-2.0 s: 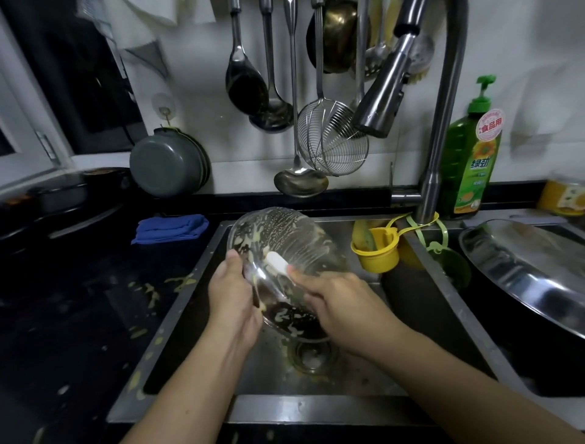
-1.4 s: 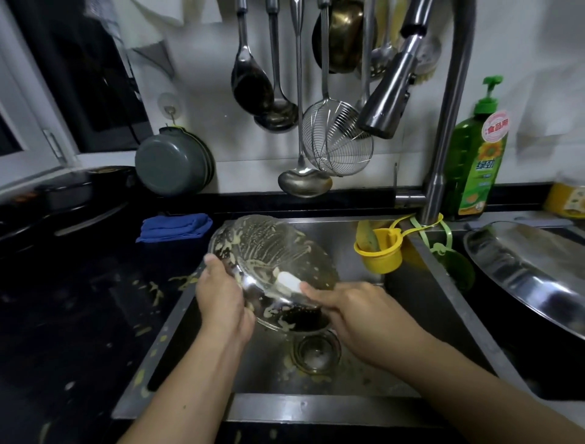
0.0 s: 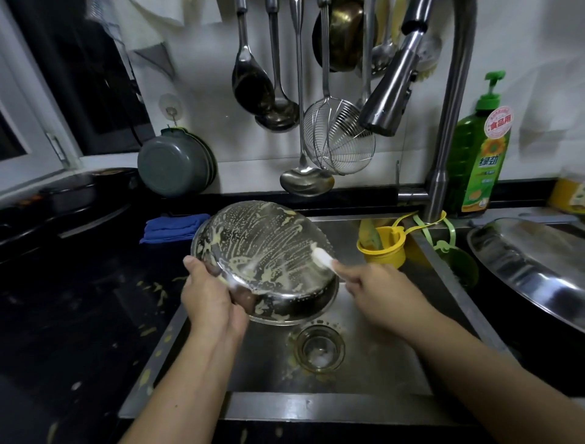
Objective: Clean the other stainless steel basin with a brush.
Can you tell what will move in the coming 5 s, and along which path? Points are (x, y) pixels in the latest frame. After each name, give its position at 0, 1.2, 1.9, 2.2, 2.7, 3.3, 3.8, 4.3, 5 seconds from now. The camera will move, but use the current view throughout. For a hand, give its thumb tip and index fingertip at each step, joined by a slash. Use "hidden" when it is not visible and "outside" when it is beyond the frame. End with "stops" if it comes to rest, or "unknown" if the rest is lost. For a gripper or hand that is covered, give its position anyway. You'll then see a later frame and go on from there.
stainless steel basin: (265, 261) (240, 248) (249, 251) (249, 259) (155, 357) (141, 383) stops
white dish brush: (327, 262) (325, 247) (320, 254) (332, 248) (267, 339) (191, 362) outside (236, 408) (214, 389)
left hand: (195, 254)/(220, 252) (179, 276)/(198, 262) (174, 272)/(200, 263) (171, 277)/(188, 271) (5, 360)/(55, 369) (96, 360)/(102, 325) stops
right hand: (347, 278)/(325, 256) (336, 265)/(343, 283) (329, 271)/(333, 291) (345, 265)/(358, 288) (287, 350)/(254, 317) (236, 364)/(182, 335) outside (257, 391)/(257, 381) (231, 389)/(252, 383)

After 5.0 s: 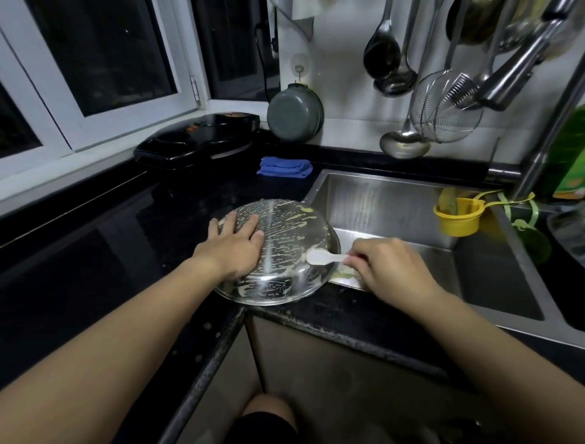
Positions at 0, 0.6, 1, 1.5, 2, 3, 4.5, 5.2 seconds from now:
stainless steel basin: (276, 250) (271, 267) (277, 268) (278, 267) (280, 266) (284, 258) (284, 255) (288, 253)
white dish brush: (330, 258) (305, 271) (319, 235) (322, 228) (349, 248) (342, 237) (353, 244) (351, 269)
left hand: (259, 229)/(255, 212) (262, 240)/(264, 225) (261, 237)/(262, 219) (261, 235)/(263, 218) (275, 240)/(268, 219) (280, 231)/(267, 213) (282, 231)/(269, 212) (285, 228)/(273, 212)
right hand: (342, 259)/(353, 262) (329, 269)/(301, 257) (348, 229)/(327, 223) (353, 225)/(333, 227) (360, 252)/(364, 256) (356, 246)/(354, 251) (376, 256)/(353, 237) (357, 284)/(359, 295)

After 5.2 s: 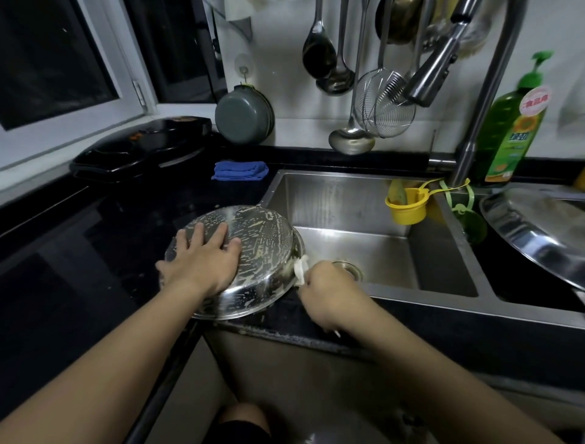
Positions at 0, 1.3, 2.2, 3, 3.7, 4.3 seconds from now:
stainless steel basin: (242, 260) (242, 260) (239, 267) (229, 271) (228, 270) (224, 248)
white dish brush: (303, 271) (302, 260) (285, 216) (196, 235) (235, 257) (367, 229)
left hand: (236, 236)/(224, 219) (237, 237)/(224, 220) (233, 245)/(224, 222) (209, 275)/(158, 246) (194, 274)/(149, 256) (211, 289)/(222, 258)
right hand: (309, 285)/(312, 296) (304, 274)/(303, 280) (302, 217)/(285, 215) (225, 234)/(206, 234) (256, 254)/(273, 260) (384, 242)/(363, 237)

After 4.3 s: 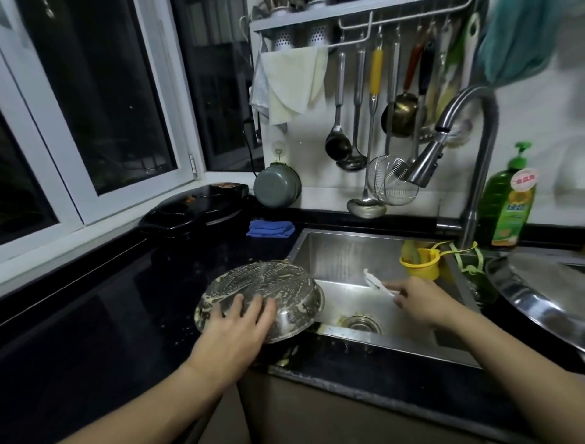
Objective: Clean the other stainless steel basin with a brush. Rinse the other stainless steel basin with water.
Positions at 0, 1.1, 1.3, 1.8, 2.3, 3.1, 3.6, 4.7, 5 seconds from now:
stainless steel basin: (261, 295) (348, 276) (337, 274) (325, 266) (322, 271) (321, 276) (333, 279) (375, 299) (376, 304)
white dish brush: (379, 285) (416, 222) (403, 238) (378, 301) (382, 297) (362, 274) (380, 289) (421, 239) (421, 239)
pull-out faucet spray head: (426, 162) (426, 162) (426, 162) (426, 162) (426, 162) (426, 162) (426, 162) (424, 162) (411, 196)
metal faucet lever handle: (439, 218) (425, 211) (431, 221) stops
left hand: (249, 329)/(258, 303) (322, 269)/(326, 267) (312, 253)/(309, 255) (311, 243)/(312, 236) (305, 245)/(306, 237) (305, 247)/(300, 239) (317, 252)/(315, 241) (347, 284)/(350, 285) (351, 284)/(351, 290)
right hand: (395, 296)/(377, 291) (428, 227)/(428, 232) (413, 250)/(413, 254) (382, 314)/(379, 318) (380, 312)/(379, 311) (355, 270)/(351, 267) (376, 293)/(373, 291) (434, 139)/(423, 141) (414, 176)/(407, 180)

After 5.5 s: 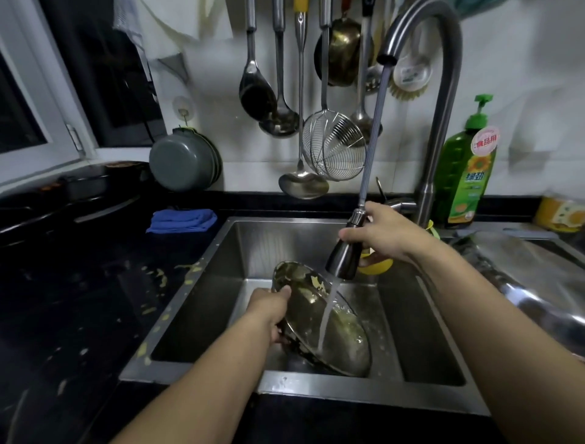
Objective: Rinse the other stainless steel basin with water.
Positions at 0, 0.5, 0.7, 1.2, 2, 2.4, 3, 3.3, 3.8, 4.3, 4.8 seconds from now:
stainless steel basin: (322, 320) (326, 318) (325, 319) (328, 321) (325, 320) (325, 318) (326, 318) (325, 316) (326, 318) (331, 321) (351, 325)
pull-out faucet spray head: (347, 249) (335, 250) (358, 254) (331, 248) (324, 224) (358, 229) (346, 225) (348, 225) (379, 254) (337, 230) (386, 250)
left hand: (289, 289)/(288, 295) (290, 293)/(294, 276) (292, 300)/(292, 273) (293, 298)/(303, 274) (294, 291)/(294, 271) (289, 302)/(292, 272) (287, 304)/(288, 273) (284, 307)/(293, 275) (288, 303)/(292, 278) (294, 299)/(287, 278) (315, 315)/(310, 309)
right hand: (339, 235)/(348, 225) (330, 236)/(340, 224) (350, 242)/(356, 230) (325, 234)/(339, 222) (324, 205)/(339, 196) (354, 212)/(369, 200) (341, 209)/(359, 198) (344, 209)/(359, 195) (368, 243)/(378, 230) (335, 215)/(354, 209) (379, 235)/(398, 222)

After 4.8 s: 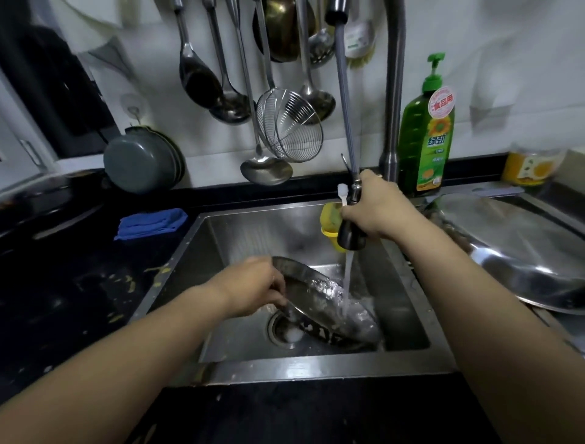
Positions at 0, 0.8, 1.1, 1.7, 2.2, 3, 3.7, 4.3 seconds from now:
stainless steel basin: (324, 304) (267, 289) (276, 297) (288, 277) (306, 293) (313, 290) (306, 292) (305, 293)
pull-out faucet spray head: (352, 224) (278, 207) (280, 219) (298, 223) (288, 222) (296, 226) (308, 229) (313, 211)
left hand: (286, 299)/(283, 294) (246, 258)/(258, 246) (255, 250)/(266, 228) (260, 256)/(253, 234) (240, 245)/(277, 257) (273, 282)/(275, 281) (253, 293)/(260, 286) (253, 296)/(258, 292)
right hand: (341, 210)/(358, 195) (272, 193)/(284, 178) (271, 208)/(279, 192) (289, 211)/(296, 203) (280, 210)/(286, 198) (286, 215)/(293, 202) (299, 218)/(306, 208) (300, 200)/(316, 189)

